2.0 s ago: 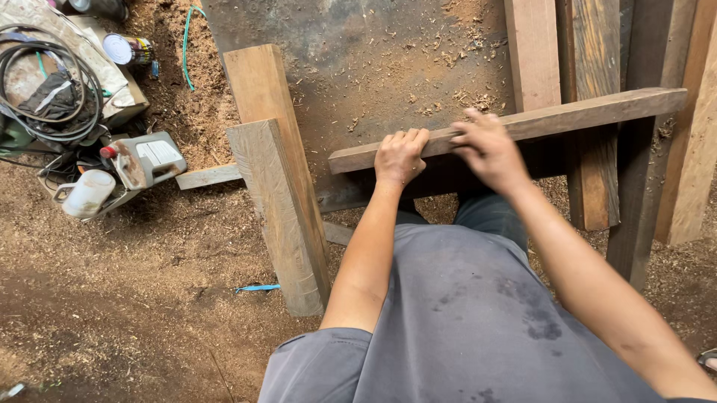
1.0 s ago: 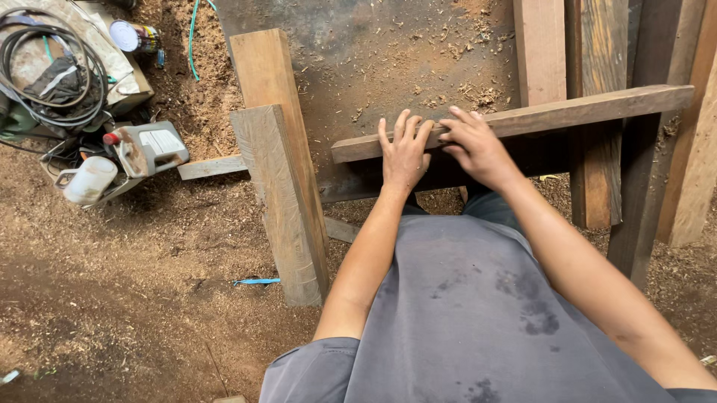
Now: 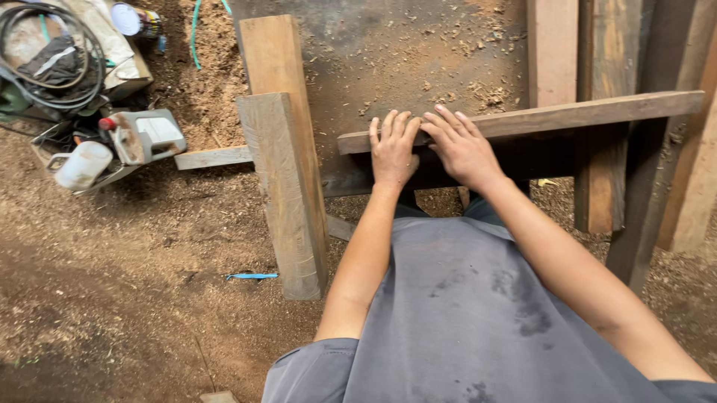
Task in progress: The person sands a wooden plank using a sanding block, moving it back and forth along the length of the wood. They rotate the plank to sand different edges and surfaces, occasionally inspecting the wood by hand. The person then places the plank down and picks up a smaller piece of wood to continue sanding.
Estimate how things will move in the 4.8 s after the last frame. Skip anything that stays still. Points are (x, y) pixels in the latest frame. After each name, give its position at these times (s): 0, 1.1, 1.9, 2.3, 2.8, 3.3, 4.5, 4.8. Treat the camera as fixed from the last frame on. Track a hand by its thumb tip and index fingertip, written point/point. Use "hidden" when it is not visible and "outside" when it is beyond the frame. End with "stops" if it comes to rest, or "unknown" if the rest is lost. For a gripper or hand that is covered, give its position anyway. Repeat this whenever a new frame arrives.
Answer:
small dark sanding block: (425, 133) hidden hidden hidden hidden hidden (538, 121) (628, 101)
left hand: (407, 148)/(417, 119) (410, 156)/(419, 123) (415, 155)/(421, 122) (423, 156)/(425, 119) (474, 157)/(479, 109) (501, 149)/(520, 110) (503, 143)/(522, 111) (496, 144)/(518, 111)
right hand: (432, 146)/(426, 124) (449, 146)/(434, 124) (532, 131)/(524, 113) (547, 123)/(541, 98) (556, 132)/(546, 107) (597, 128)/(608, 92) (548, 128)/(555, 102) (620, 112)/(635, 86)

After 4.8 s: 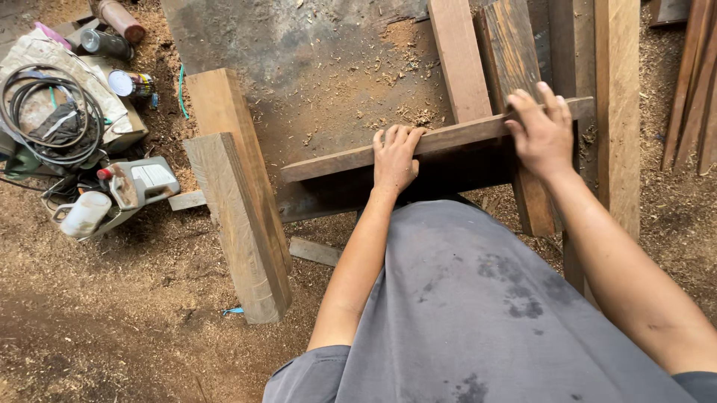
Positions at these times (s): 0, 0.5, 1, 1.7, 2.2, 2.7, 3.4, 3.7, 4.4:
long dark brown wooden plank: (439, 139) (441, 137) (442, 137) (409, 147) (411, 144) (402, 147) (421, 131) (434, 121) (428, 123)
small dark sanding block: (511, 111) (511, 110) (525, 108) hidden hidden hidden hidden hidden (449, 104)
left hand: (412, 161)/(421, 130) (413, 161)/(421, 129) (416, 160)/(420, 126) (359, 181)/(351, 142) (349, 185)/(344, 151) (347, 185)/(344, 150) (345, 164)/(341, 141) (346, 162)/(344, 138) (346, 159)/(344, 135)
right hand: (508, 122)/(512, 97) (512, 116)/(511, 97) (518, 116)/(522, 94) (413, 153)/(408, 122) (422, 158)/(412, 128) (411, 157)/(397, 128) (425, 127)/(421, 111) (394, 137)/(377, 123) (443, 116)/(449, 109)

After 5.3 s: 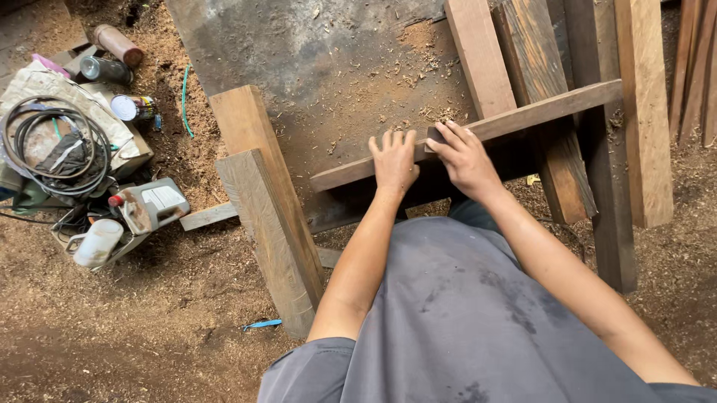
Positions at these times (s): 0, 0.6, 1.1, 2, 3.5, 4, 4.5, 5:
long dark brown wooden plank: (479, 130) (475, 142) (609, 239) outside outside outside outside outside
small dark sanding block: (436, 137) (506, 124) outside outside outside outside outside outside
left hand: (410, 163)/(411, 136) (456, 156)/(464, 130) (483, 230)/(488, 194) outside outside outside outside outside
right hand: (444, 158)/(432, 144) (509, 138)/(502, 126) (714, 332)/outside outside outside outside outside outside

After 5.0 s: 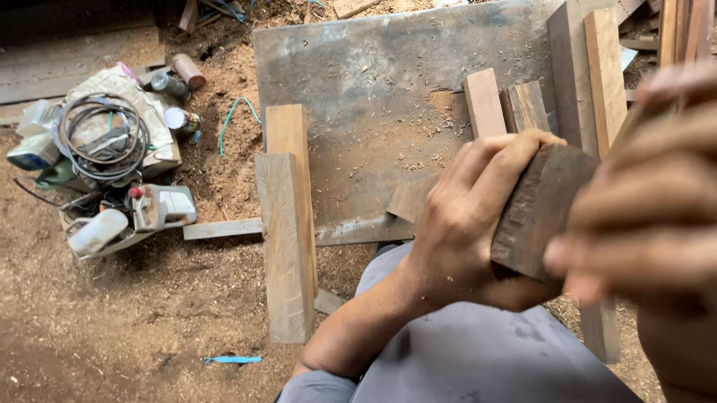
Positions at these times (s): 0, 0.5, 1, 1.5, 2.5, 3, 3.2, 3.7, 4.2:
long dark brown wooden plank: (536, 210) (536, 214) (601, 217) (661, 224) (687, 238) (655, 234) (635, 226) (527, 230) (646, 260)
small dark sanding block: (630, 134) (642, 126) (716, 120) outside outside outside outside outside outside
left hand: (574, 263)/(539, 150) (574, 270)/(537, 154) (642, 262)/(602, 153) (695, 274)/(661, 162) outside/(690, 178) (710, 282)/(658, 173) (715, 301)/(642, 188) (678, 263)/(653, 176) (678, 266)/(653, 180)
right hand: (580, 310)/(562, 277) (590, 271)/(572, 232) (644, 278)/(666, 276) outside outside outside (714, 380)/(674, 313) outside/(681, 314) outside/(698, 253)

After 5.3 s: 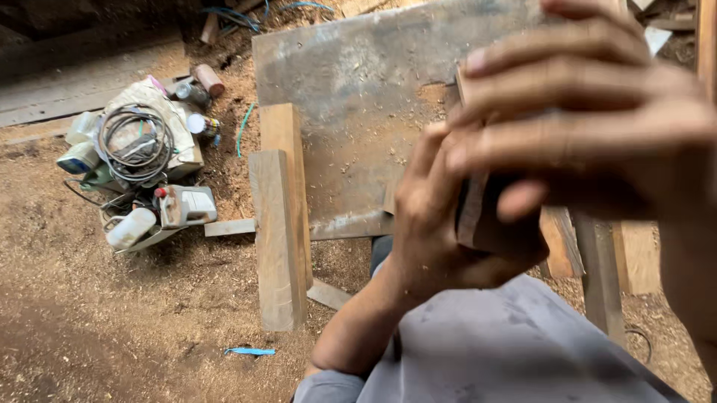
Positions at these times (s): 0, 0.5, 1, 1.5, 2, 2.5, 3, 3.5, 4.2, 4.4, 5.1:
long dark brown wooden plank: (479, 218) (490, 164) (493, 195) (495, 226) (464, 238) (473, 213) (474, 221) (458, 237) (483, 220) (484, 225) (469, 238)
small dark sanding block: (504, 118) (517, 128) (530, 139) (543, 150) (544, 178) (545, 206) (524, 212) (520, 210) (515, 207) (528, 221) (528, 256)
left hand: (529, 225)/(509, 160) (521, 218)/(489, 144) (515, 231)/(475, 140) (528, 251)/(483, 147) (539, 263)/(496, 168) (532, 259)/(483, 155) (525, 242)/(475, 151) (519, 223)/(487, 151) (554, 236)/(510, 156) (557, 241)/(514, 163) (533, 251)/(505, 170)
right hand: (503, 244)/(464, 182) (504, 321)/(470, 280) (507, 288)/(463, 265) (515, 223)/(494, 208) (534, 253)/(503, 234) (518, 331)/(494, 285) (512, 276)/(491, 230) (504, 267)/(485, 227) (502, 272)/(454, 193) (508, 259)/(463, 177) (511, 323)/(457, 231)

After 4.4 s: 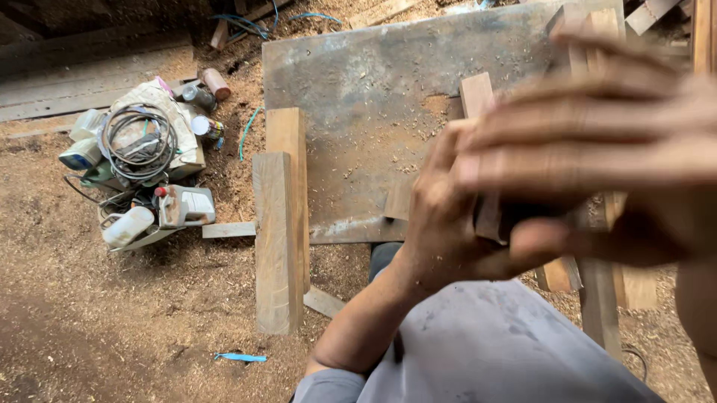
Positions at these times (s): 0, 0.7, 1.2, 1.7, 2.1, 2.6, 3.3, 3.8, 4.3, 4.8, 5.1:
long dark brown wooden plank: (490, 217) (475, 229) (476, 210) (454, 215) (462, 213) (468, 198) (462, 202) (464, 199) (462, 215) (470, 206) (476, 210)
small dark sanding block: (536, 208) (536, 239) (536, 206) (509, 216) (503, 223) (525, 200) (509, 211) (516, 159) (508, 225) (513, 118) (526, 127)
left hand: (561, 234)/(521, 156) (537, 244)/(512, 162) (527, 232)/(485, 132) (516, 223)/(466, 134) (521, 239)/(475, 130) (532, 230)/(473, 123) (527, 222)/(476, 124) (526, 223)/(480, 131) (529, 229)/(474, 117) (531, 236)/(478, 124) (538, 236)/(491, 132)
right hand: (515, 245)/(474, 164) (518, 305)/(467, 215) (542, 281)/(467, 165) (533, 385)/(444, 260) (510, 283)/(468, 181) (525, 352)/(467, 250) (553, 301)/(472, 177) (504, 290)/(485, 188) (522, 357)/(455, 247) (531, 275)/(450, 171) (538, 284)/(455, 170)

